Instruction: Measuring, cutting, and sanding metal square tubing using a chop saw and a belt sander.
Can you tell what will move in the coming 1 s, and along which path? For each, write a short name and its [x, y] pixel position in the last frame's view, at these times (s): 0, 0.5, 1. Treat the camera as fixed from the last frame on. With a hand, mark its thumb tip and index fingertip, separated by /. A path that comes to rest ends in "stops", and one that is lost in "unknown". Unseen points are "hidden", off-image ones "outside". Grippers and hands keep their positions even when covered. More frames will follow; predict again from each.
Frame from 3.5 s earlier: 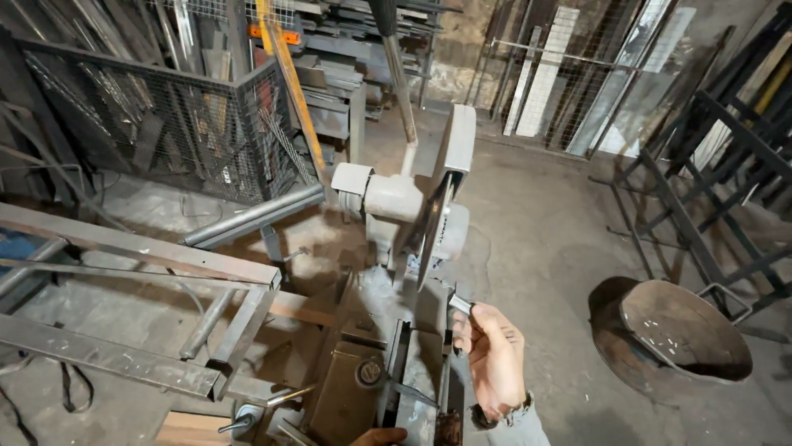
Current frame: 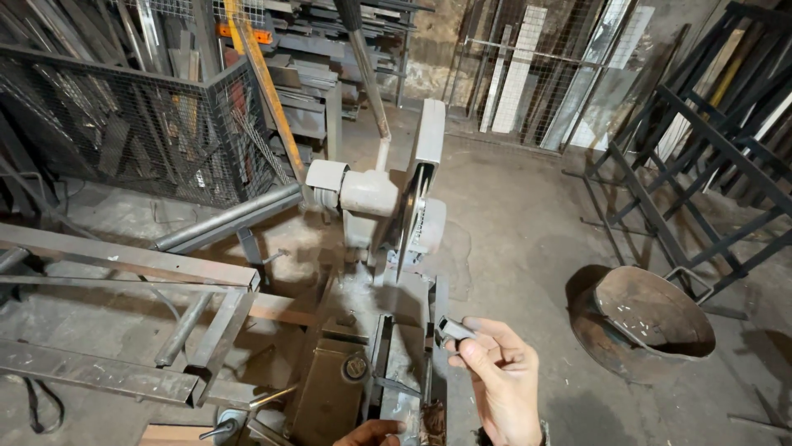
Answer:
short piece of square metal tubing: [454, 331] [467, 329] [472, 328]
right hand: [466, 342]/[465, 322] [484, 336]/[476, 325] [494, 329]/[478, 326]

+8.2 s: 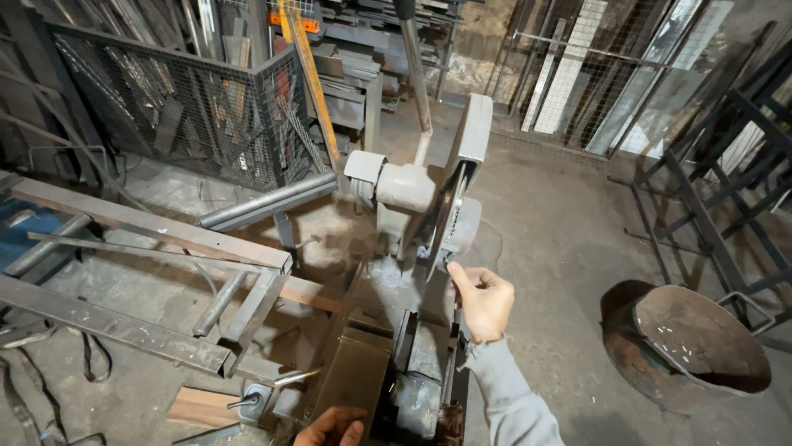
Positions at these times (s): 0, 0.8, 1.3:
short piece of square metal tubing: [448, 261] [486, 364] [437, 409]
left hand: [352, 419]/[355, 414] [200, 411]/[201, 416] [248, 360]/[241, 358]
right hand: [453, 266]/[456, 278] [497, 367]/[487, 372] [442, 427]/[440, 419]

